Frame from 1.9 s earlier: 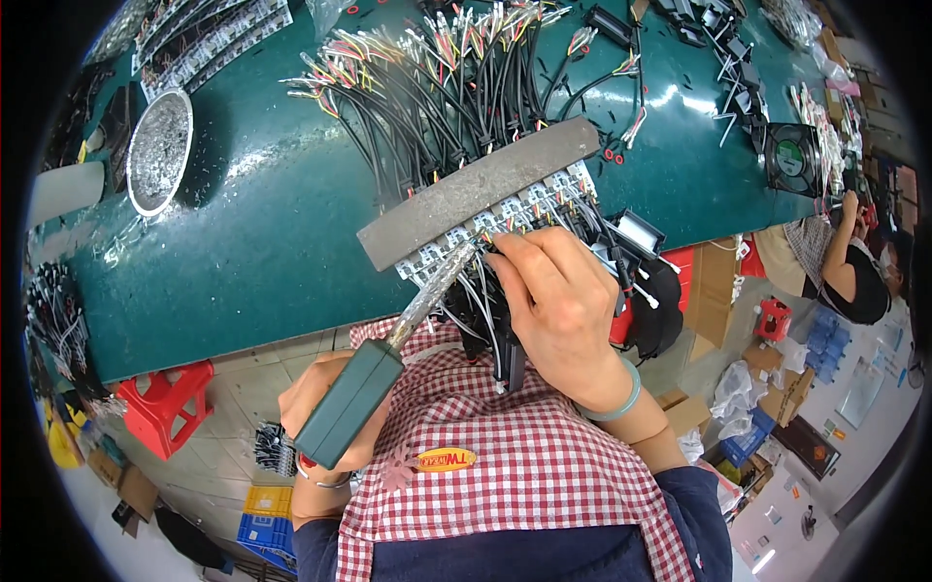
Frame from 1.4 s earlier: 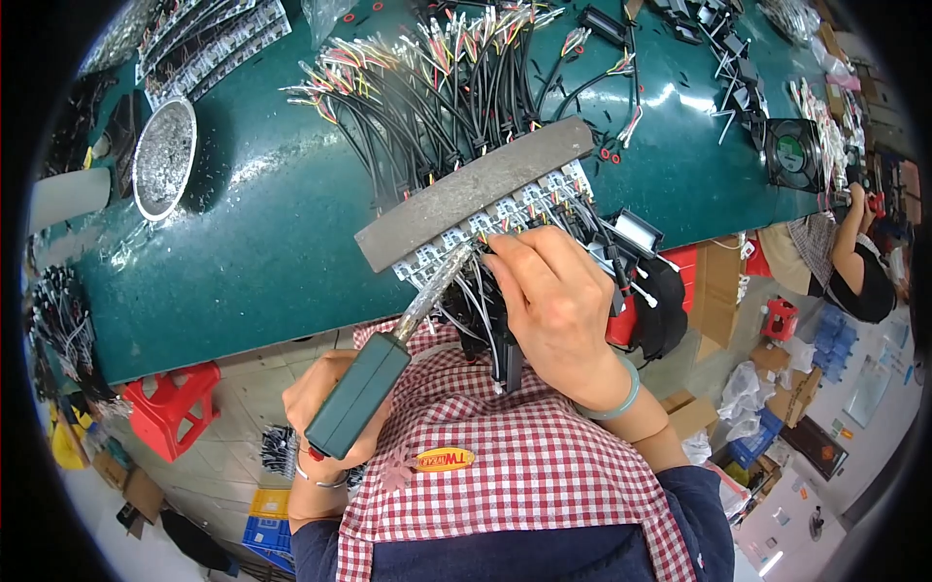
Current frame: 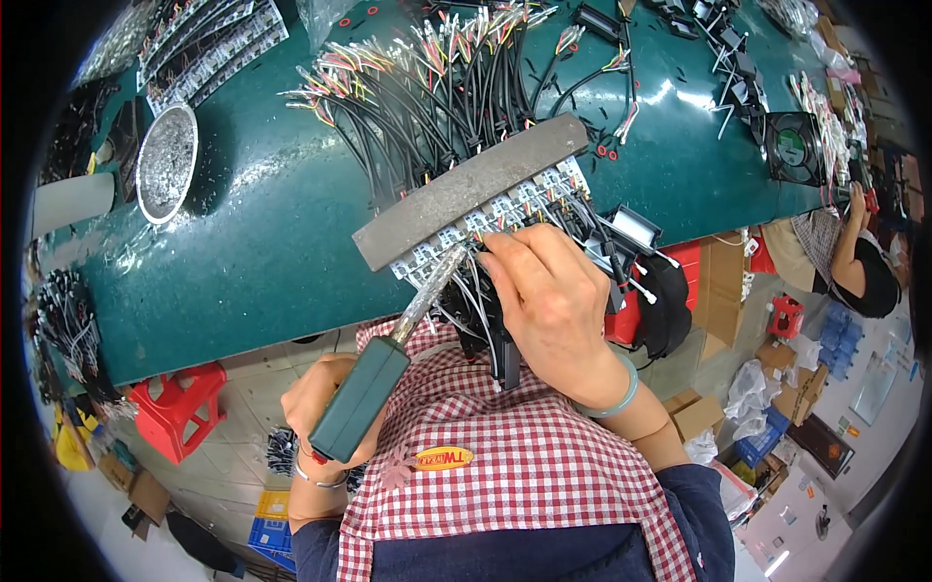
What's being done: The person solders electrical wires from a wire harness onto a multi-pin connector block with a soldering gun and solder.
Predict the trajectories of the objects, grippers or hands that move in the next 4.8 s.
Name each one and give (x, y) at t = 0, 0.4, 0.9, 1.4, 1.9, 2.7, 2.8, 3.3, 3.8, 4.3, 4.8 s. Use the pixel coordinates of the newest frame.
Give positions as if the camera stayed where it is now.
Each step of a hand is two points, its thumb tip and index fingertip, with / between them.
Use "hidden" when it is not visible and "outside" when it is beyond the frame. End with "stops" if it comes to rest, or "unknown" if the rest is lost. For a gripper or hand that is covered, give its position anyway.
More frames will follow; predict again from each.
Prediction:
green soldering gun: (370, 377) (352, 394) (351, 384) (360, 379) (363, 378) (330, 393) (345, 385) (353, 376) (154, 507) (179, 312) (210, 313)
left hand: (382, 388)/(367, 369) (377, 397)/(360, 373) (366, 394)/(357, 374) (379, 391)/(363, 370) (374, 389)/(360, 373) (349, 394)/(335, 378) (358, 391)/(348, 372) (364, 392)/(353, 373) (179, 446)/(161, 432) (219, 312)/(189, 295) (248, 314)/(220, 297)
right hand: (494, 260)/(498, 241) (492, 260)/(496, 241) (490, 259)/(495, 240) (494, 263)/(492, 241) (487, 260)/(489, 240) (484, 260)/(488, 242) (486, 259)/(488, 242) (490, 264)/(487, 245) (481, 258)/(483, 243) (502, 267)/(496, 246) outside

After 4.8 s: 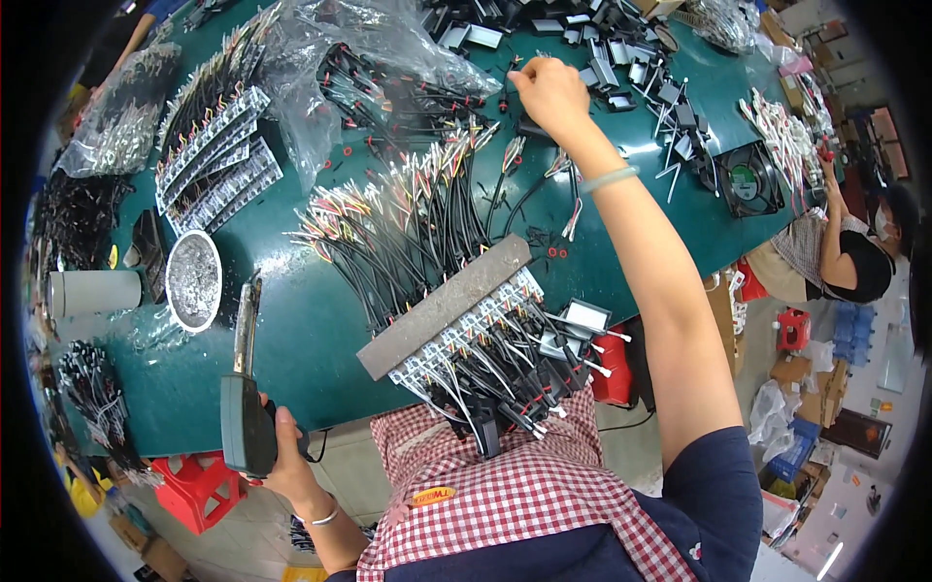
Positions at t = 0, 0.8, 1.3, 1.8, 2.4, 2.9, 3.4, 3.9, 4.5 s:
green soldering gun: (245, 407) (312, 340) (352, 375) (354, 380) (337, 382) (347, 383) (338, 421) (360, 465) (370, 464)
short black cable with colored leads: (515, 67) (475, 383) (441, 435) (442, 426) (428, 425) (432, 416) (448, 388) (448, 375) (447, 373)
left hand: (277, 410)/(252, 395) (383, 380)/(329, 333) (409, 412)/(380, 375) (412, 423)/(376, 373) (402, 415)/(376, 375) (410, 412)/(381, 375) (384, 436)/(353, 406) (381, 469)/(368, 454) (384, 470)/(369, 453)
right hand: (510, 75)/(523, 75) (469, 373)/(480, 362) (442, 450)/(443, 424) (439, 420)/(437, 405) (430, 424)/(426, 417) (436, 415)/(433, 405) (452, 377)/(450, 369) (458, 366)/(456, 359) (455, 370)/(455, 358)

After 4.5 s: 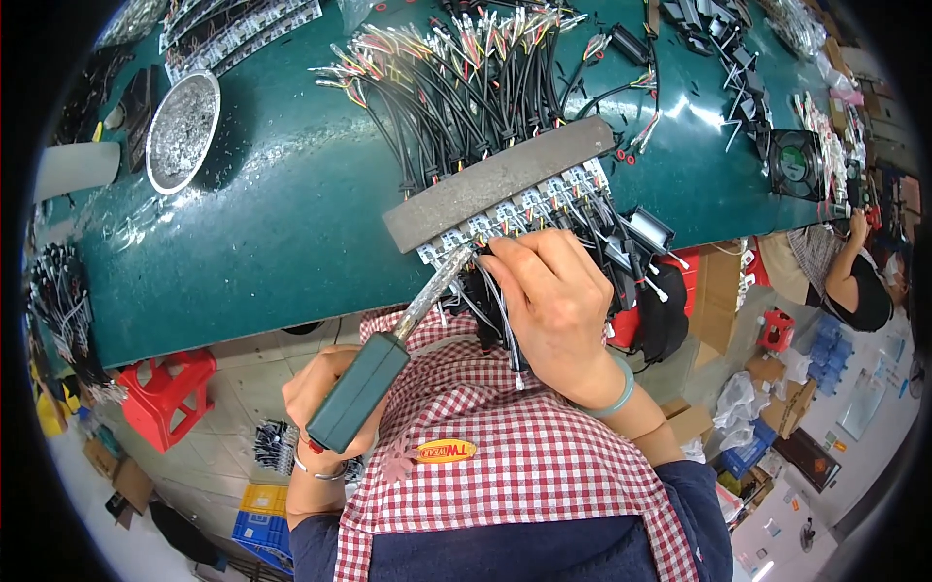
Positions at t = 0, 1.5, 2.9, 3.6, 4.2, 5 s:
green soldering gun: (368, 372) (314, 389) (365, 374) (340, 391) (365, 375) (221, 367)
left hand: (384, 380)/(369, 358) (345, 386)/(326, 374) (374, 385)/(359, 362) (361, 392)/(347, 374) (376, 385)/(360, 362) (275, 373)/(233, 340)

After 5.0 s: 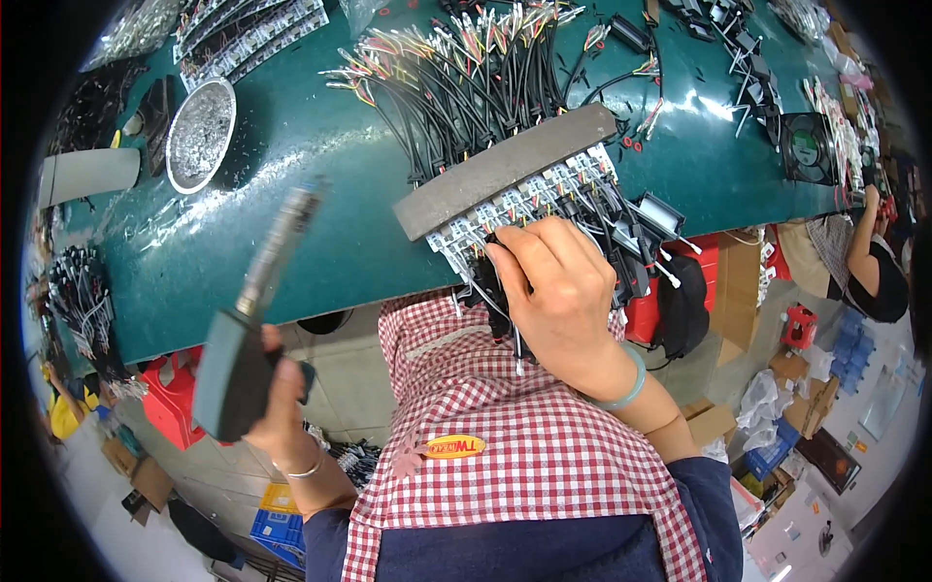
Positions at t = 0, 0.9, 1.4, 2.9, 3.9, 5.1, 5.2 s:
green soldering gun: (237, 356) (369, 366) (174, 499) (247, 289) (304, 252) (344, 266) (346, 261)
short black cable with colored leads: hidden hidden hidden outside (442, 330) (467, 307) (470, 306)
left hand: (289, 362)/(249, 331) (380, 379)/(372, 364) (195, 427)/(179, 410) (293, 295)/(259, 270) (397, 305)/(346, 237) (426, 299)/(382, 239) (427, 296)/(388, 237)
right hand: (500, 248)/(508, 237) (496, 252)/(501, 237) (492, 251)/(500, 237) outside (463, 339)/(450, 305) (453, 309)/(451, 284) (457, 304)/(456, 284)

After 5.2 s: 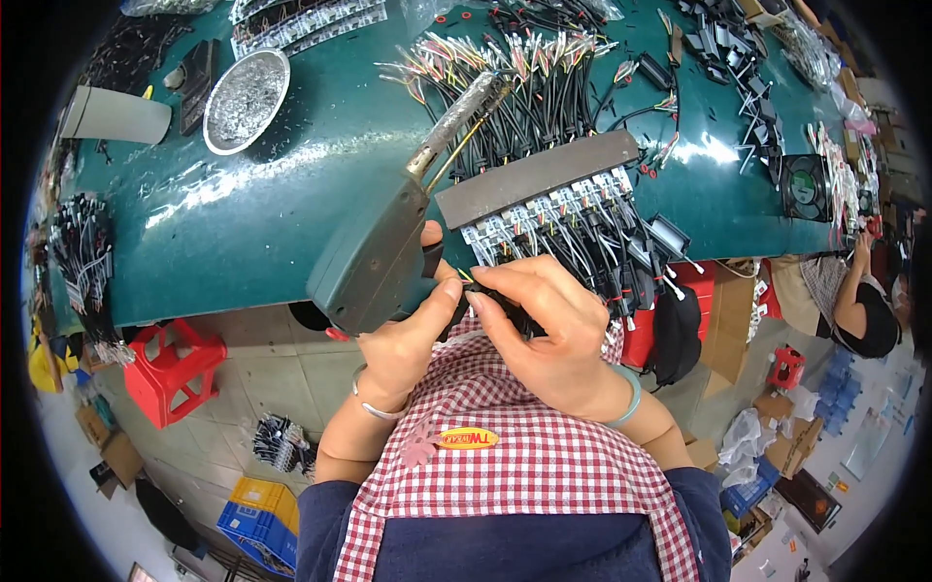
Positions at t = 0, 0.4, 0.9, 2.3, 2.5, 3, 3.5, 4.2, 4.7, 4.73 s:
green soldering gun: (382, 242) (416, 235) (356, 320) (365, 362) (369, 359) (385, 359) (359, 374) (371, 364) (346, 379) (335, 383)
short black cable with colored leads: (495, 297) (504, 291) (511, 273) (509, 273) (509, 271) (506, 272) stops
left hand: (454, 285)/(425, 225) (465, 281)/(442, 235) (399, 347)/(390, 325) (381, 371)/(371, 358) (382, 373)/(373, 356) (387, 377)/(377, 359) (373, 377)/(361, 363) (383, 381)/(374, 359) (373, 384)/(358, 366) (366, 385)/(352, 368)
right hand: (482, 295)/(487, 273) (495, 282)/(500, 265) (505, 261)/(510, 250) (504, 261)/(510, 253) (503, 261)/(512, 256) (505, 265)/(508, 250) (503, 262)/(509, 253) (502, 260)/(508, 265) stops

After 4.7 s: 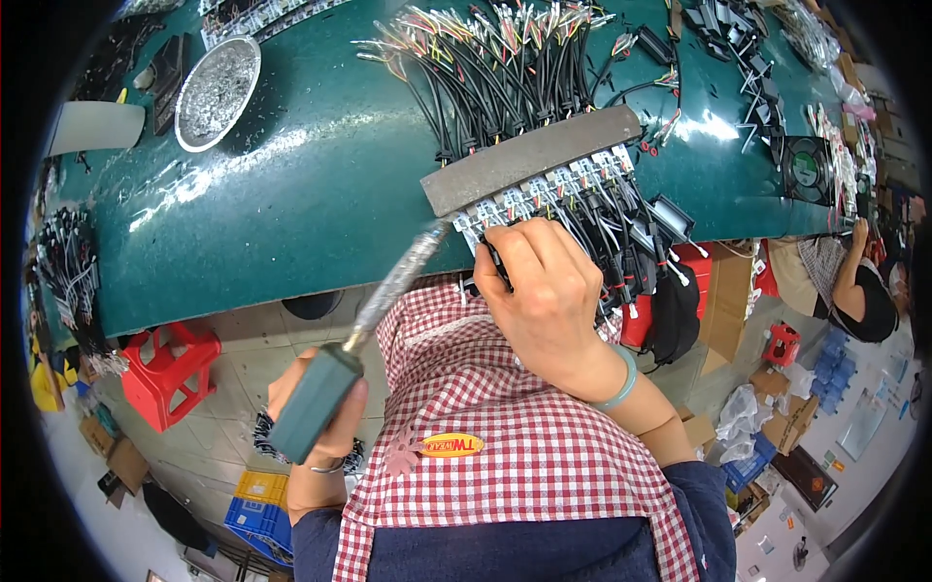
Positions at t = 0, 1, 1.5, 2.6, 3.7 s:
green soldering gun: (326, 384) (111, 239) (138, 196) (139, 204) (139, 204)
flat gray metal bar: (532, 153) (532, 153) (526, 160) (301, 194) (302, 218)
connector board strip with attached wires: (543, 185) (543, 185) (543, 185) (538, 178) (560, 194)
short black cable with colored leads: (497, 262) (553, 251) hidden hidden hidden
left hand: (359, 381)/(344, 363) (145, 221)/(145, 212) (132, 226)/(146, 222) (312, 227)/(280, 213) (471, 239)/(451, 216)
right hand: (496, 246)/(503, 252) (542, 239)/(551, 214) (631, 148)/(635, 114) (588, 160)/(597, 152) (605, 179)/(600, 154)

